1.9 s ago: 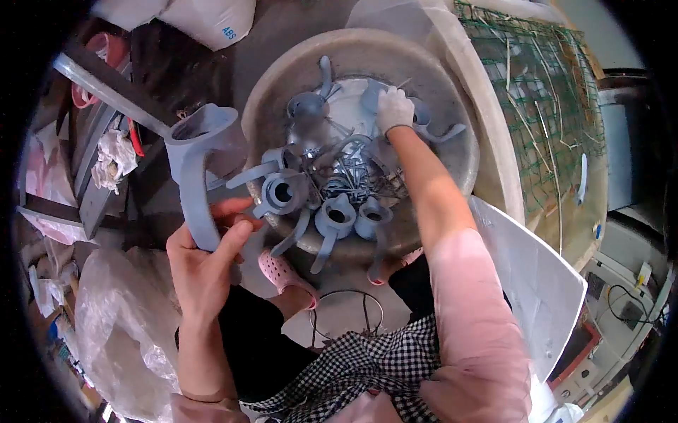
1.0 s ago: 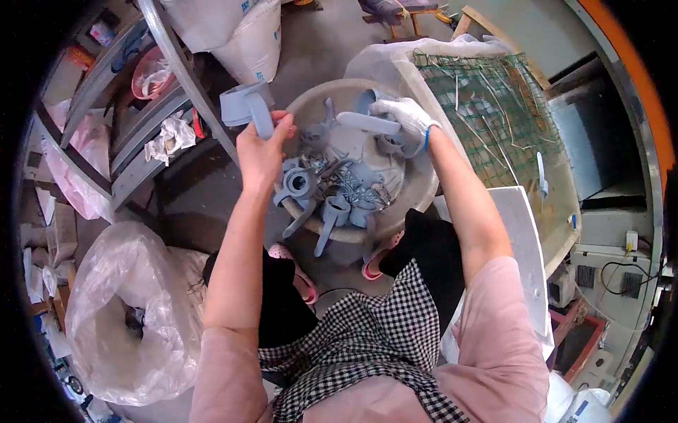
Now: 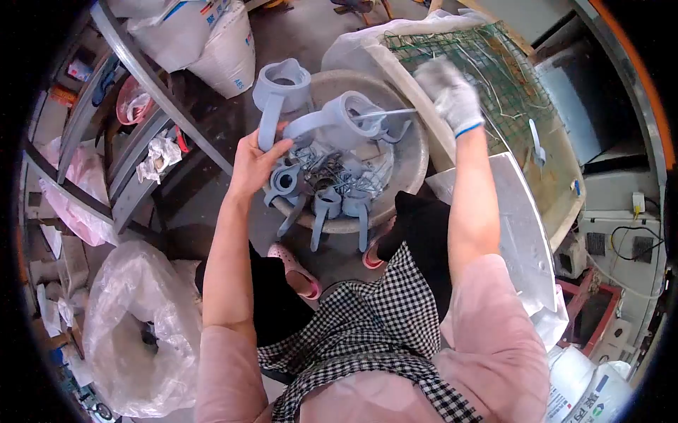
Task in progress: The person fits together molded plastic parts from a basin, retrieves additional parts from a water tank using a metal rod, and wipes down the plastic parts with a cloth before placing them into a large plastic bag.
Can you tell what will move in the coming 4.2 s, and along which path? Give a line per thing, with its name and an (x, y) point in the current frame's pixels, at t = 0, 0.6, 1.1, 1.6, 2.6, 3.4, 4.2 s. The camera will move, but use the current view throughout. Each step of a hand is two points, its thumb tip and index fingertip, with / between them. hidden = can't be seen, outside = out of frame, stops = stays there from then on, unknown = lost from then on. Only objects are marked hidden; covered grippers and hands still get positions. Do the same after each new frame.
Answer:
grey plastic collar with handle: (279, 93) (303, 112) (265, 90) (246, 94) (285, 113) (299, 105) (298, 122)
grey plastic collar with handle: (344, 119) (417, 142) hidden hidden hidden hidden hidden
grey plastic collar with handle: (390, 131) (383, 129) (377, 128) (377, 128) (356, 89) (352, 117) (357, 133)
left hand: (293, 142)/(289, 129) (306, 152)/(303, 140) (280, 140)/(276, 127) (267, 130)/(263, 125) (298, 112)/(303, 110) (313, 159)/(314, 151) (315, 156)/(314, 147)
right hand: (442, 71)/(431, 66) (362, 144)/(359, 133) (360, 138)/(361, 133) (374, 128)/(373, 127) (371, 89)/(355, 81) (356, 113)/(346, 108) (367, 131)/(375, 128)

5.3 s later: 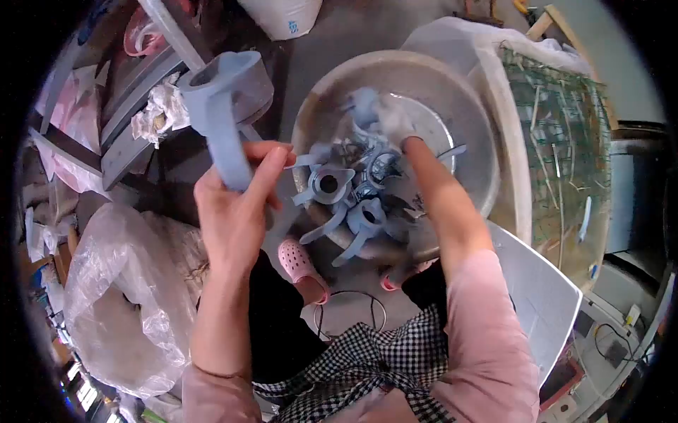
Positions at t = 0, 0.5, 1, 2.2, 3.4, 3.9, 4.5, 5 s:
grey plastic collar with handle: (219, 100) (358, 144) (368, 187) (89, 330) hidden hidden hidden hidden
grey plastic collar with handle: (363, 106) (466, 126) (437, 128) hidden hidden hidden hidden hidden
long metal rod: (558, 180) (558, 180) (558, 180) hidden (539, 226) (544, 234) (567, 325) (564, 321)
white foam board: (535, 291) (535, 291) (535, 291) (535, 291) (515, 309) (514, 313) (521, 308) (522, 310)
grey plastic collar with handle: (584, 224) (584, 224) (584, 224) (584, 224) (584, 224) (584, 224) (597, 274) (600, 276)
left hand: (283, 152)/(285, 153) (391, 168)/(388, 158) (399, 195)/(406, 192) (104, 339)/(120, 339) (540, 345)/(554, 343) (543, 341)/(556, 340) (545, 346)/(555, 346) (546, 345)/(555, 346)
right hand: (377, 111)/(375, 109) (482, 135)/(480, 128) (467, 144)/(458, 154) (420, 199)/(424, 184) (555, 321)/(553, 318) (562, 309)/(562, 306) (567, 379)/(574, 373) (569, 369)/(575, 363)

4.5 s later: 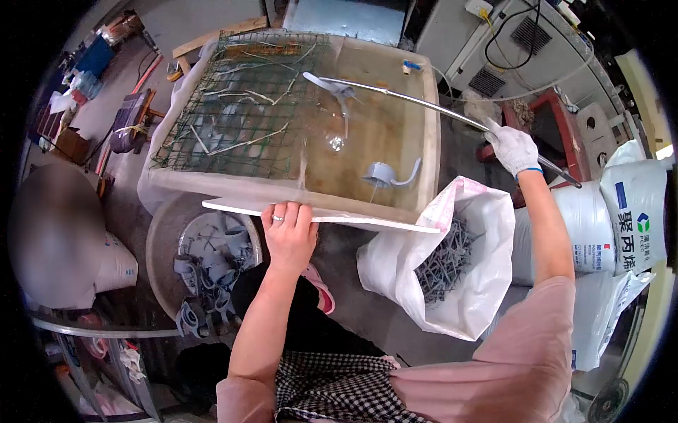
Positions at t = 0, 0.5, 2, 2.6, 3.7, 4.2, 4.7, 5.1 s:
long metal rod: (456, 114) (445, 119) (463, 154) (442, 177) (455, 155) (477, 140) (480, 147) (476, 130)
grey plastic collar with handle: (337, 89) (329, 89) (378, 98) (378, 98) (378, 98) (405, 77) (389, 75) (383, 73)
grey plastic collar with handle: (383, 174) (383, 174) (383, 174) (318, 181) hidden hidden hidden hidden
right hand: (490, 137)/(487, 122) (470, 134)/(466, 122) (513, 169)/(503, 155) (492, 189)/(484, 184) (489, 171)/(485, 161) (510, 175)/(509, 172) (500, 167)/(500, 161) (484, 135)/(485, 134)

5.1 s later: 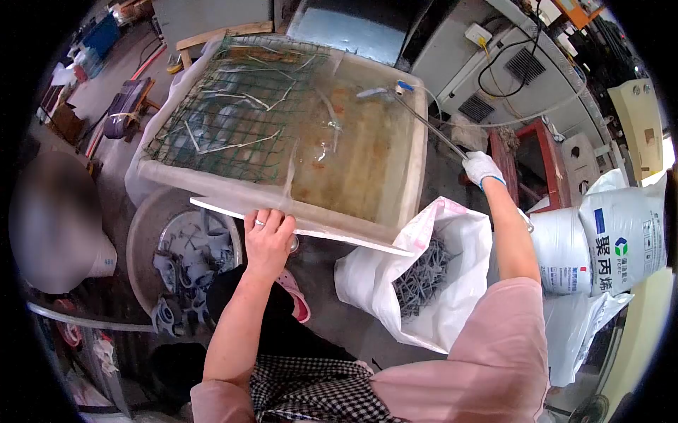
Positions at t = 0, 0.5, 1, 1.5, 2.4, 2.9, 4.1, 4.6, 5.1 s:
long metal rod: (461, 153) (465, 152) (421, 144) (434, 149) (360, 143) (381, 151) (375, 157) (312, 140) (375, 162)
white foam board: (302, 227) (301, 226) (301, 223) (299, 225) (299, 220) (287, 220) (287, 219) (278, 216) (285, 222)
grey plastic collar with handle: (379, 93) (368, 99) (331, 101) (313, 105) hidden hidden hidden hidden hidden
right hand: (468, 159)/(469, 158) (467, 156)/(468, 156) (438, 160)/(439, 159) (461, 172)/(460, 169) (368, 152)/(368, 147) (414, 161)/(413, 154) (393, 166)/(394, 160) (319, 145)/(321, 140) (396, 169)/(398, 163)

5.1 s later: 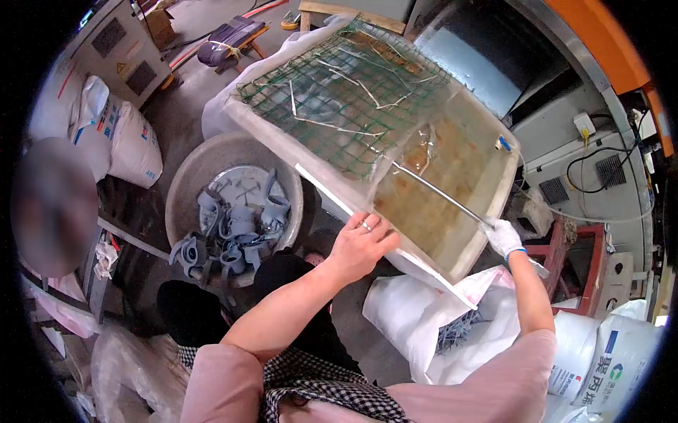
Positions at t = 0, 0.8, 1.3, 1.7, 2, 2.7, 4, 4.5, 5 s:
long metal rod: (464, 209) (460, 198) (437, 185) (457, 193) (522, 237) (564, 226) (466, 187) (439, 162) (535, 220)
white foam board: (381, 237) (380, 235) (379, 235) (389, 240) (394, 249) (392, 252) (391, 241) (381, 230) (399, 247)
right hand: (480, 225)/(482, 219) (474, 211)/(477, 204) (443, 195)/(445, 188) (461, 201)/(462, 195) (530, 249)/(532, 241) (566, 232)/(570, 231) (470, 197)/(472, 193) (444, 171)/(446, 164) (561, 239)/(565, 235)

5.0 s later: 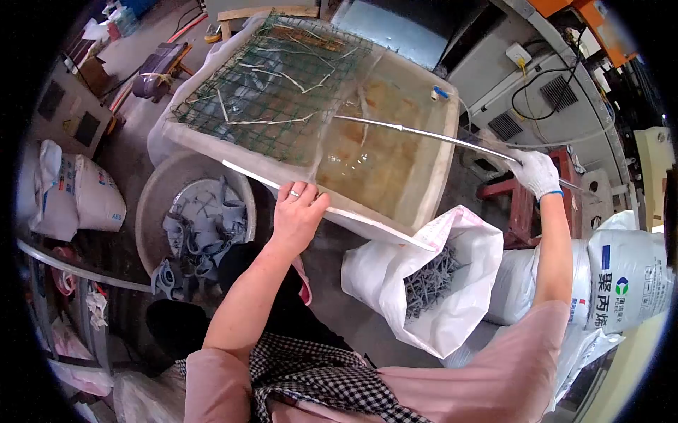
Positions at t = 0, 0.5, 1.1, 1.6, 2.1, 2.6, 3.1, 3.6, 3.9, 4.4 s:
long metal rod: (466, 145) (440, 117) (356, 145) (264, 233) hidden hidden hidden hidden hidden hidden
white foam board: (328, 206) (308, 207) (290, 230) (283, 284) (310, 210) (235, 239) (282, 206) stops
crumpled white cloth: (97, 317) (97, 317) (97, 317) (97, 317) (97, 317) (95, 318) (86, 323) (91, 325) (101, 316) (108, 303)
left hand: (323, 208)/(323, 202) (317, 211)/(322, 203) (314, 210)/(316, 188) (244, 245)/(211, 214) (119, 346)/(112, 348) (94, 306)/(87, 302) (84, 329)/(81, 325) (87, 336)/(85, 330) (98, 331)/(93, 328) (100, 319)/(94, 302)
right hand: (510, 161)/(514, 157) (534, 150)/(538, 150) (434, 179)/(434, 176) (353, 208)/(339, 165) (352, 179)/(336, 127) (179, 217)/(149, 184) (131, 292)/(113, 278) (141, 292)/(127, 276) (107, 307)/(104, 292) (103, 306)/(98, 298)

